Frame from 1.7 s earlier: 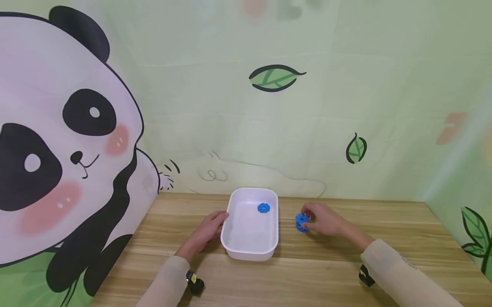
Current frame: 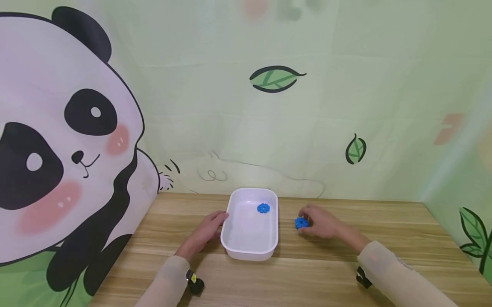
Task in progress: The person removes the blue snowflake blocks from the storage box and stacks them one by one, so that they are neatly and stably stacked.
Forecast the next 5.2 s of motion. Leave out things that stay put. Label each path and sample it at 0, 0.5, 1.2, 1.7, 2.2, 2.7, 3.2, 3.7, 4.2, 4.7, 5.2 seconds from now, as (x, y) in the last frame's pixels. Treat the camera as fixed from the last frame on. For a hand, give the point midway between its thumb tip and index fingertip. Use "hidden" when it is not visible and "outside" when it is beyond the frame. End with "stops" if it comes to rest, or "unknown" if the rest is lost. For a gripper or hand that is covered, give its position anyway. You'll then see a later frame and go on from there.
right hand: (291, 218) (291, 218) (291, 218) (287, 201) (261, 197) (256, 201) (258, 206) stops

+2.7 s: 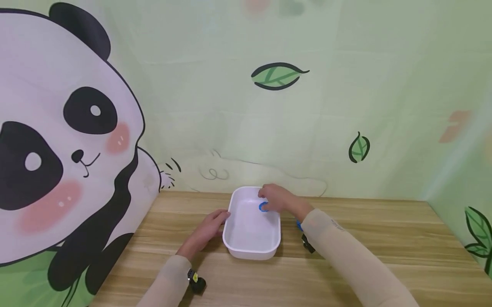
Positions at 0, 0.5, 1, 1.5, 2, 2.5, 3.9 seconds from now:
blue snowflake block: (264, 206) (263, 207) (263, 210) (263, 211) (263, 211) (263, 211) (303, 218)
right hand: (258, 199) (260, 205) (259, 206) (261, 207) (258, 208) (259, 207) (293, 215)

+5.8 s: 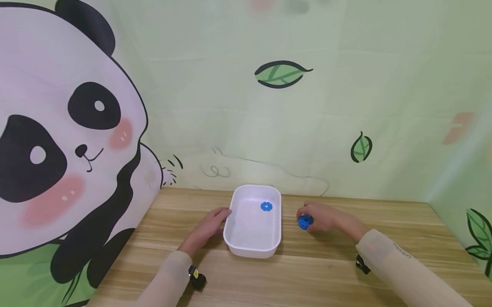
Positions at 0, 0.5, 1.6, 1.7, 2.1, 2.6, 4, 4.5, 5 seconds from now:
right hand: (294, 219) (295, 220) (262, 200) (260, 201) (258, 202) (261, 205) stops

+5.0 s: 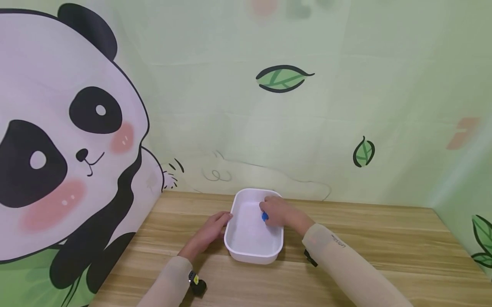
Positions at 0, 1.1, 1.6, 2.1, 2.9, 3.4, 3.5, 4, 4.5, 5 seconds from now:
blue snowflake block: (265, 217) (262, 208) (287, 206) (303, 219) (308, 222) stops
right hand: (262, 212) (257, 205) (278, 203) (293, 216) (296, 218) (296, 220) stops

